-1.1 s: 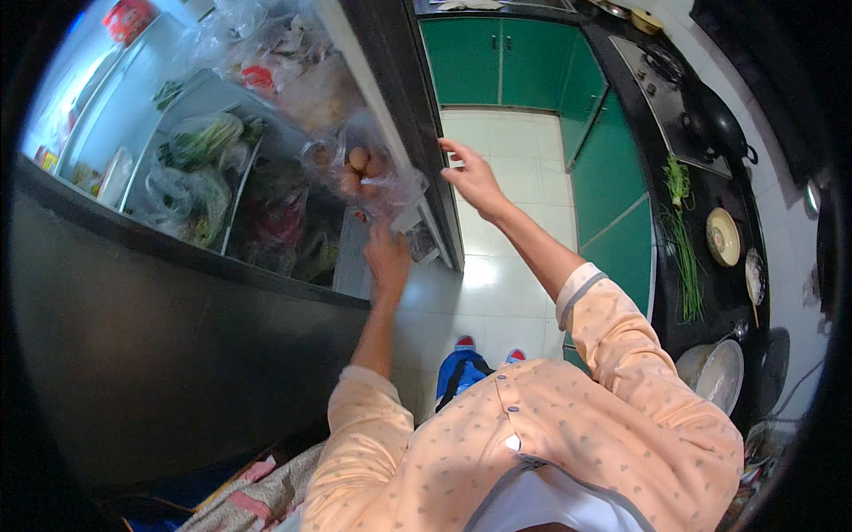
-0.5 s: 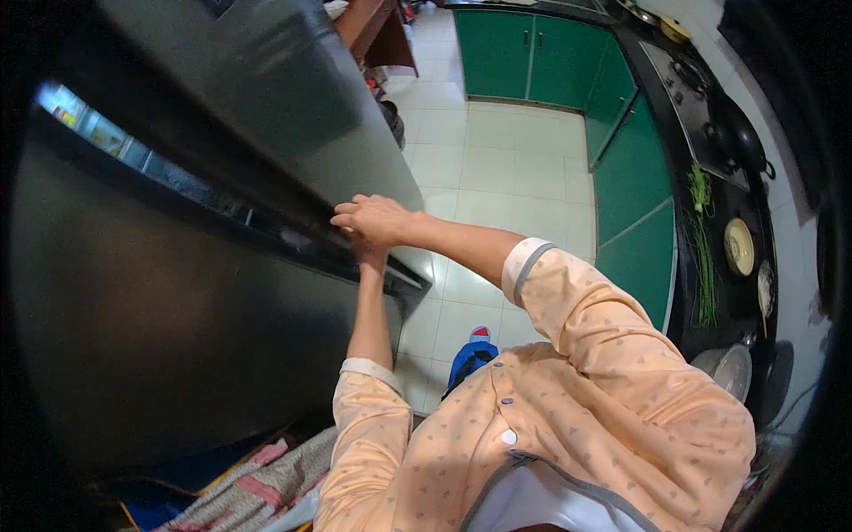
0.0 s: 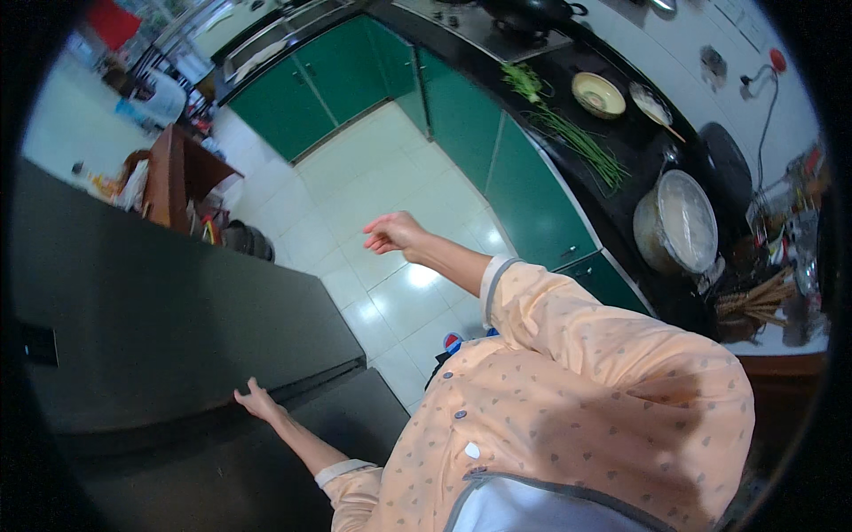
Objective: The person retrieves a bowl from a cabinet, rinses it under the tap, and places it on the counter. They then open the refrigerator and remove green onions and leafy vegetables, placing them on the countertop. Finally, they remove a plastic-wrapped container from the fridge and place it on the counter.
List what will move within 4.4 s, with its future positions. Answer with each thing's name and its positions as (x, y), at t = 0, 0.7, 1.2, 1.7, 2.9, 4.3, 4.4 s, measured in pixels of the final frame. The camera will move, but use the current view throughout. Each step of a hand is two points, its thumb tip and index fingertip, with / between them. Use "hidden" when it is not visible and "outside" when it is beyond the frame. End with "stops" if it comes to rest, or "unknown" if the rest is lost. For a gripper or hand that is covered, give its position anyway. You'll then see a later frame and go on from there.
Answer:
dark gray refrigerator door: (180, 319) (177, 283) (177, 283) hidden hidden hidden hidden
bunch of leafy greens: (524, 82) (524, 82) (524, 76) (539, 66) (533, 53) (494, 32) (493, 31)
single green leaf stalk: hidden hidden hidden hidden (549, 69) (547, 95) (548, 94)
left hand: (252, 378)/(241, 385) (500, 98)/(522, 94) (518, 84)/(523, 89) (501, 68)/(505, 72) (531, 68)/(524, 67) (501, 48)/(498, 49) (501, 48)/(498, 49)
right hand: (372, 233)/(365, 235) (522, 101)/(514, 91) (532, 96)/(534, 97) (542, 78)/(537, 77) (541, 66)/(544, 68) (551, 98)/(553, 100) (552, 99)/(554, 100)

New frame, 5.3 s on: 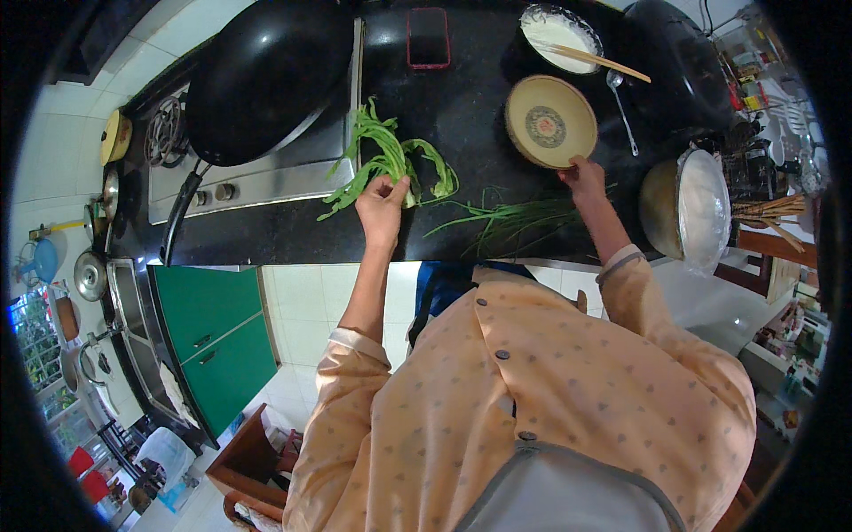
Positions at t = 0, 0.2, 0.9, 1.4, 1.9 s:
bunch of leafy greens: (381, 156) (378, 148) (368, 149) (393, 124) (400, 143)
yellow patterned bowl: (550, 122) (572, 126) stops
bunch of green onions: (519, 217) (519, 217) (519, 217) (560, 190) (543, 187)
left hand: (405, 178)/(402, 187) (403, 171)/(400, 181) (389, 188)/(383, 194) (412, 174)/(407, 170) (414, 185)/(396, 176)
right hand: (571, 154)/(569, 156) (581, 168)/(576, 172) (465, 139)/(463, 109) (528, 185)/(526, 163) (562, 224)/(561, 199)

